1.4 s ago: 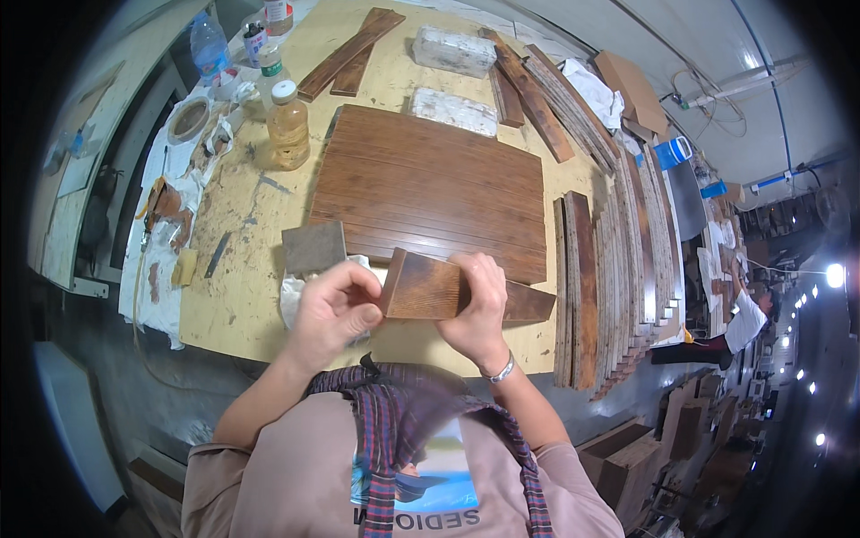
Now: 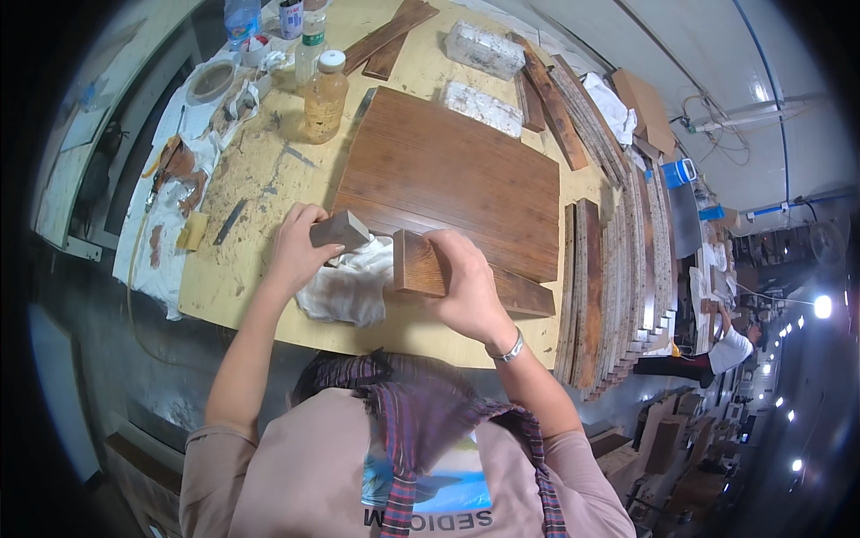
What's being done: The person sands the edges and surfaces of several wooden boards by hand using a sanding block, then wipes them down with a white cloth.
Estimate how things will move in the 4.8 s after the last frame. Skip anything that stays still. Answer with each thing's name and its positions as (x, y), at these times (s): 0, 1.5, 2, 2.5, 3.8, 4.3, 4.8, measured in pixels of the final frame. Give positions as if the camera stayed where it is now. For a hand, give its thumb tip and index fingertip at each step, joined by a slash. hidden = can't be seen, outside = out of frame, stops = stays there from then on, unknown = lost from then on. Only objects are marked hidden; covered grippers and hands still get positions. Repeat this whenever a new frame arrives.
dark brown wooden board: (470, 280) (487, 277) (474, 296) (446, 302) (564, 223) (521, 261) (474, 331)
grey sanding block: (341, 231) (352, 300) (229, 301) stops
left hand: (337, 247)/(322, 214) (346, 308)/(339, 271) (401, 291)/(402, 257) (358, 275)/(368, 264) (430, 316)/(436, 283) (396, 325)/(405, 292) (233, 223)/(230, 214)
right hand: (426, 292)/(427, 241) (436, 278)/(438, 237) (416, 298)/(412, 262) (434, 309)/(433, 278) (554, 220)/(535, 195) (511, 258)/(501, 237) (464, 322)/(452, 311)

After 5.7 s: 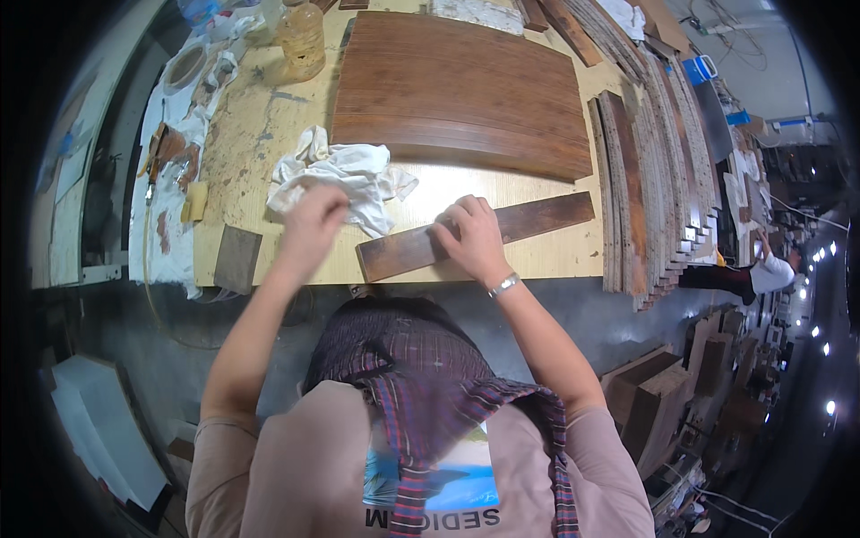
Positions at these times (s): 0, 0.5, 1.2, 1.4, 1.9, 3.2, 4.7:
dark brown wooden board: (477, 233) (482, 239) (483, 233) (483, 234) (482, 235) (489, 238) (572, 130)
thin metal scraper blade: (374, 243) (374, 266) (370, 283) (375, 291) (377, 278) (280, 161) (280, 161)
left hand: (346, 219)/(344, 212) (361, 264)/(359, 262) (364, 283)/(360, 283) (365, 292)/(362, 292) (371, 289)/(367, 291) (418, 281)/(431, 250) (293, 214)/(305, 191)
right hand: (441, 226)/(449, 222) (444, 220)/(452, 222) (441, 222)/(448, 224) (441, 222)/(449, 224) (443, 222)/(451, 225) (478, 244)/(469, 264) (526, 194)/(506, 142)

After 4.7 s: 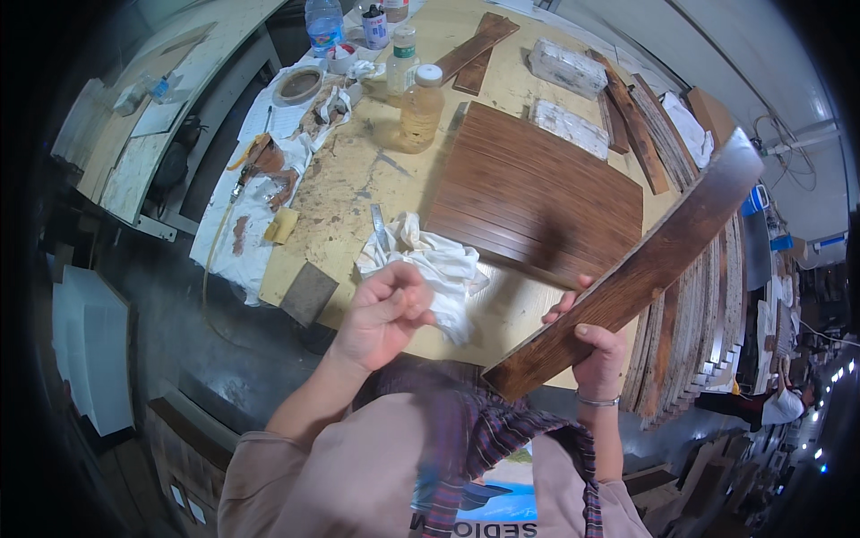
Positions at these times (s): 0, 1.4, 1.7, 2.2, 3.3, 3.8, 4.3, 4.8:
dark brown wooden board: (632, 280) (652, 268) (643, 271) (642, 267) (598, 234) (577, 245) (569, 262) (575, 270)
yellow sanding sponge: (281, 226) (529, 349) (549, 349) (522, 251) (578, 355) (594, 332) (570, 235) (576, 292)
left hand: (402, 296)/(414, 277) (504, 360)/(523, 329) (518, 348)/(538, 316) (495, 275)/(507, 237) (541, 347)/(573, 322) (555, 310)/(577, 289) (537, 233)/(544, 201) (547, 279)/(554, 256)
right hand: (582, 331)/(578, 280) (660, 257)/(652, 234) (656, 259)/(646, 237) (649, 256)/(638, 234) (608, 238)/(581, 248) (600, 266)/(569, 278) (592, 305)/(563, 314) (600, 313)/(568, 324)

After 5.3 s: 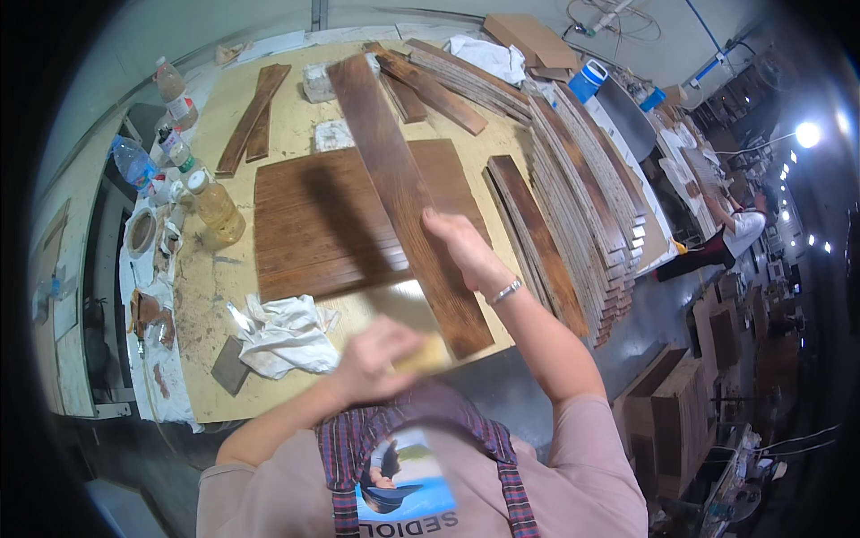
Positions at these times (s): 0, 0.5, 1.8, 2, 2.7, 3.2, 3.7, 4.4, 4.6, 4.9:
dark brown wooden board: (410, 208) (458, 187) (373, 269) (394, 239) (434, 275) (533, 224) (545, 239) stops
orange-brown wooden board: hidden hidden hidden hidden hidden hidden (393, 282) (427, 325) (377, 293) (431, 228)
white cloth: (286, 336) (286, 336) (286, 336) (286, 336) (286, 336) (286, 336) (290, 334) (368, 290) (289, 189) (415, 311)
yellow sanding sponge: (422, 354) (388, 344) (227, 243) (190, 324) (190, 334) stops
left hand: (412, 358)/(419, 332) (387, 360)/(386, 327) (235, 249)/(219, 237) (205, 321)/(189, 315) (410, 313)/(425, 252) (373, 329)/(374, 291) (303, 353)/(297, 328) (334, 289)/(353, 266) (287, 225)/(298, 201) (414, 361)/(437, 352)
right hand: (426, 212)/(410, 233) (466, 166)/(443, 189) (412, 312)/(408, 341) (424, 292)/(417, 315) (455, 347)/(446, 312) (533, 269)/(554, 244) (443, 282)/(446, 266) (425, 317)/(439, 323) (433, 320)/(435, 328) (444, 249)/(436, 254)

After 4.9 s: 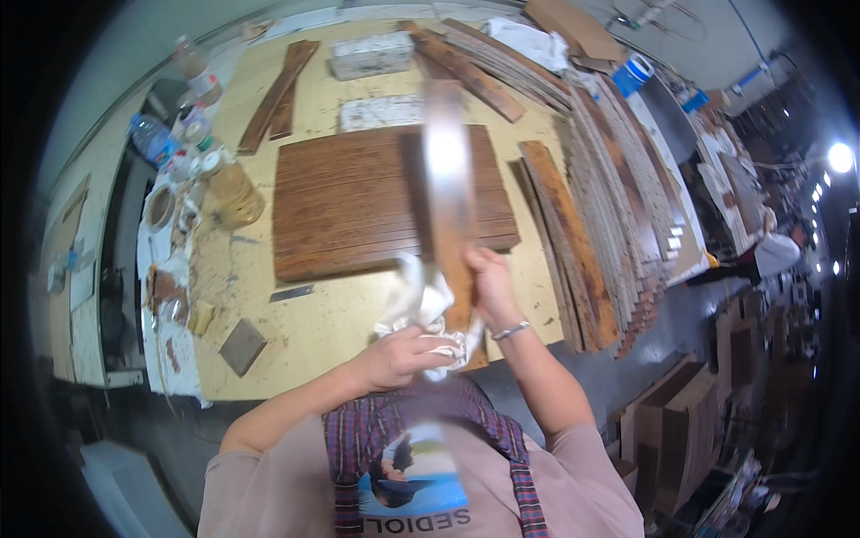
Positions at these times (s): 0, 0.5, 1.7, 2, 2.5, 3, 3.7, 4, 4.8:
orange-brown wooden board: (450, 222) (490, 203) (446, 175) (399, 188) (406, 197) (371, 256) (405, 259) (400, 264) (469, 201)
white cloth: (423, 316) (390, 338) stops
yellow sanding sponge: (202, 317) (202, 317) (213, 300) (346, 242) (408, 314) (229, 138) (332, 158) (267, 119) (227, 290)
left hand: (423, 361)/(447, 354) (293, 321)/(282, 302) (224, 314)/(208, 294) (346, 275)/(336, 225) (395, 322)/(403, 285) (244, 146)/(231, 129) (338, 173)/(327, 147) (278, 130)/(266, 110) (236, 298)/(223, 277)
right hand: (463, 245)/(454, 249) (507, 240)/(494, 243) (463, 166)/(452, 167) (411, 165)/(402, 167) (422, 191)/(412, 195) (425, 279)/(412, 290) (412, 288)/(405, 308) (415, 298)/(405, 318) (469, 215)/(441, 226)

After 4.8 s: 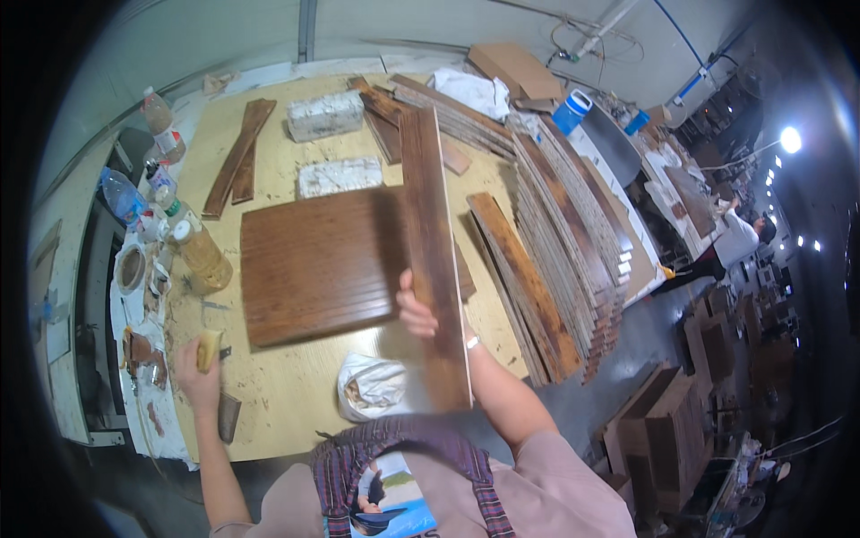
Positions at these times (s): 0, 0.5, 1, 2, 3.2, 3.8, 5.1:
orange-brown wooden board: (433, 262) (415, 287) (383, 329) (459, 241) (538, 286) stops
brown wooden board with dark patches: hidden hidden hidden hidden (354, 362) (379, 310) (392, 340)
white cloth: (374, 387) (374, 387) (374, 387) (289, 280) (385, 355) (362, 261) (339, 239)
left hand: (217, 358)/(204, 338) (351, 346)/(343, 314) (299, 231)/(319, 250) (278, 290)/(284, 275) (351, 362)/(359, 333) (346, 256)/(361, 229) (316, 265)/(322, 233)
right hand: (433, 273)/(408, 285) (429, 331)/(401, 347) (418, 363)/(395, 405) (490, 316)/(484, 309) (405, 367)/(419, 368) (421, 333)/(384, 363) (436, 358)/(407, 381)

